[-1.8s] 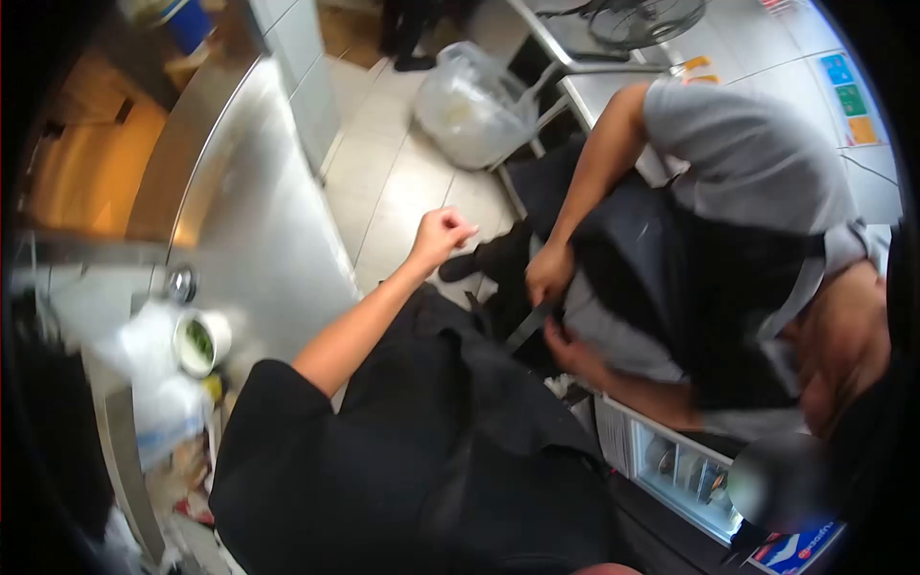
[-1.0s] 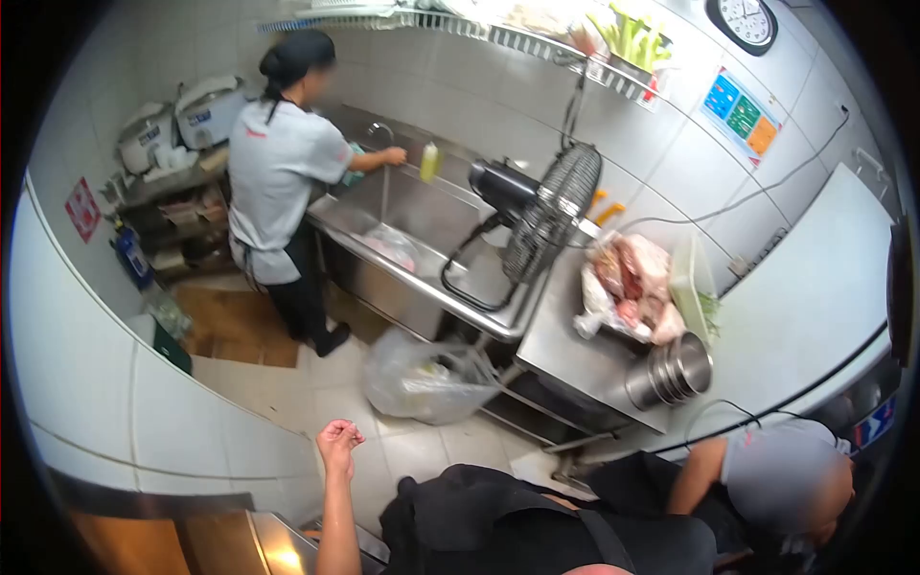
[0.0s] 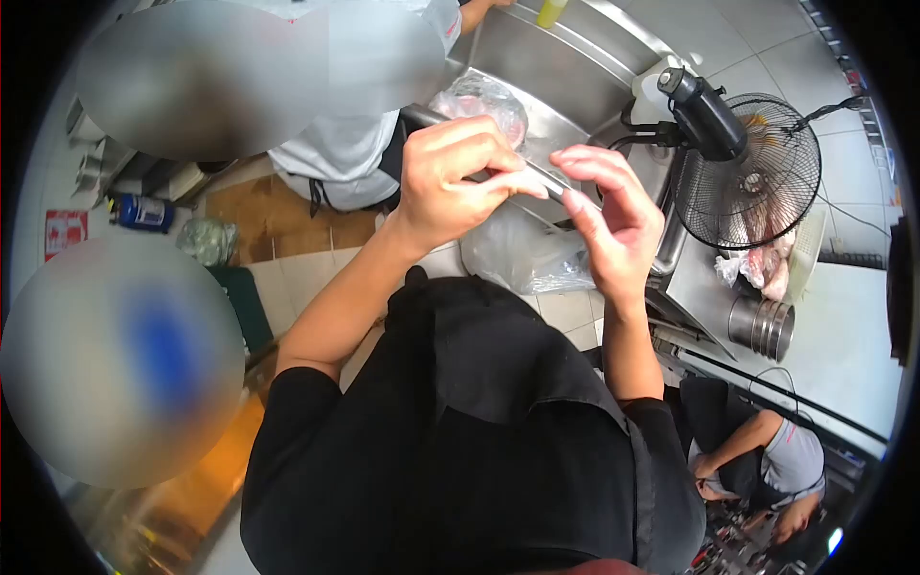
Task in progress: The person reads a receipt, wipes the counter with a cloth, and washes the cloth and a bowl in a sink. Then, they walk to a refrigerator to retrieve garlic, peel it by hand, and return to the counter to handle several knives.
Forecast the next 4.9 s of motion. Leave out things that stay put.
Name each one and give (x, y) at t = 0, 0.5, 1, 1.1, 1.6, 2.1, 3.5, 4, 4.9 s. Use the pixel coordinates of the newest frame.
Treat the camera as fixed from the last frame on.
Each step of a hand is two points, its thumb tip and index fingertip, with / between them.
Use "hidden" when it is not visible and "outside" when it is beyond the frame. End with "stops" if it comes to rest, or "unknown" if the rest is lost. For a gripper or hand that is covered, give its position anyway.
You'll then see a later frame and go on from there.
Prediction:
left hand: (538, 180)/(520, 166) (499, 172)/(570, 124) (539, 191)/(576, 187) (510, 199)/(500, 200) (533, 220)/(573, 167) unknown
right hand: (568, 197)/(571, 170) (568, 156)/(586, 128) (587, 191)/(600, 186) (586, 221)/(591, 219) (574, 306)/(574, 290) unknown

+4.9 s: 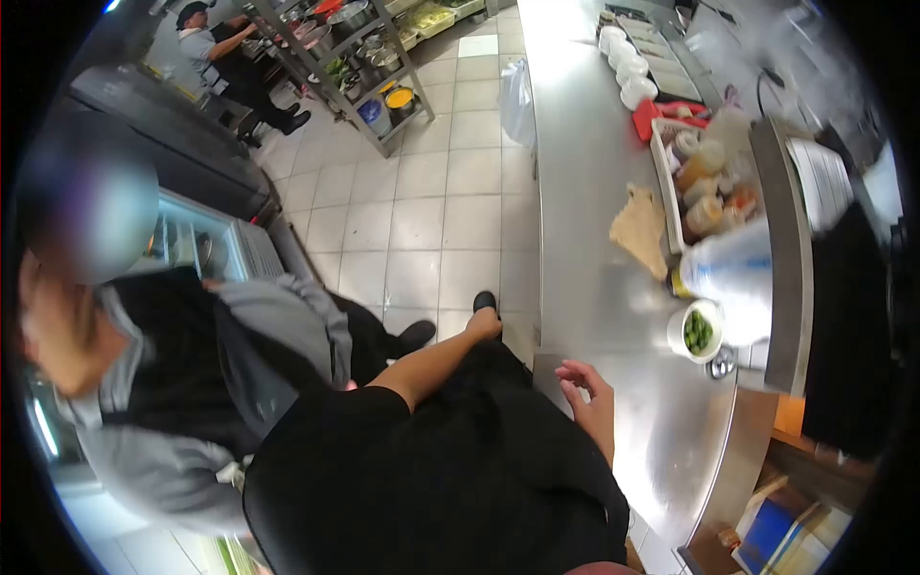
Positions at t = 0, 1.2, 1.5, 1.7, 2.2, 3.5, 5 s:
left hand: (497, 324)/(493, 324) (352, 240)/(348, 244) (367, 251)/(367, 254) (345, 238)/(345, 241) (253, 157)/(254, 158) (236, 109)/(239, 110) (193, 99)/(192, 101)
right hand: (566, 385)/(567, 366) (409, 71)/(405, 70) (397, 76)/(394, 76) (413, 105)/(416, 107) (339, 107)/(343, 113) (267, 102)/(269, 106) (199, 84)/(203, 87)

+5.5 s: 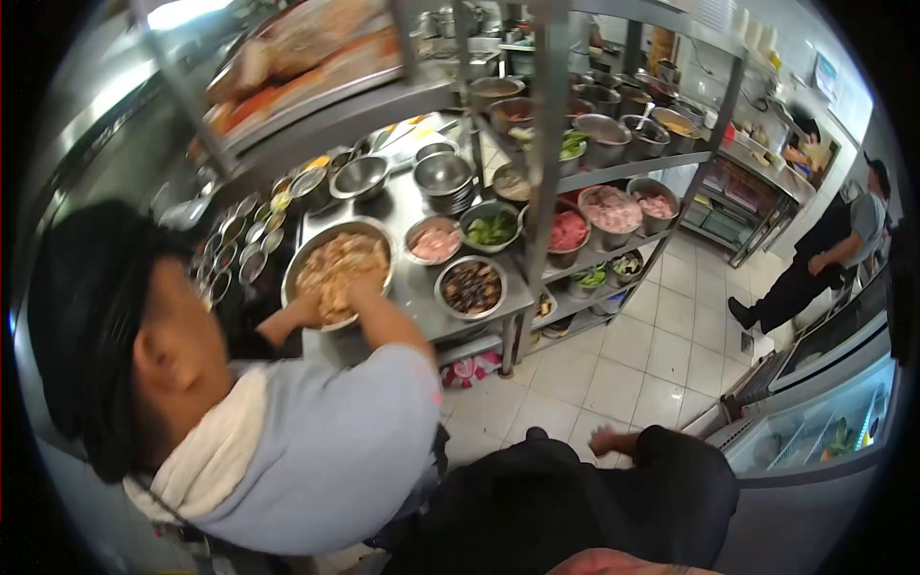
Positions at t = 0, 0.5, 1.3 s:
left hand: (357, 548)/(353, 546) (556, 383)/(557, 372) (674, 322)/(669, 331)
right hand: (589, 453)/(589, 445) (628, 450)/(627, 452) (669, 408)/(667, 412)

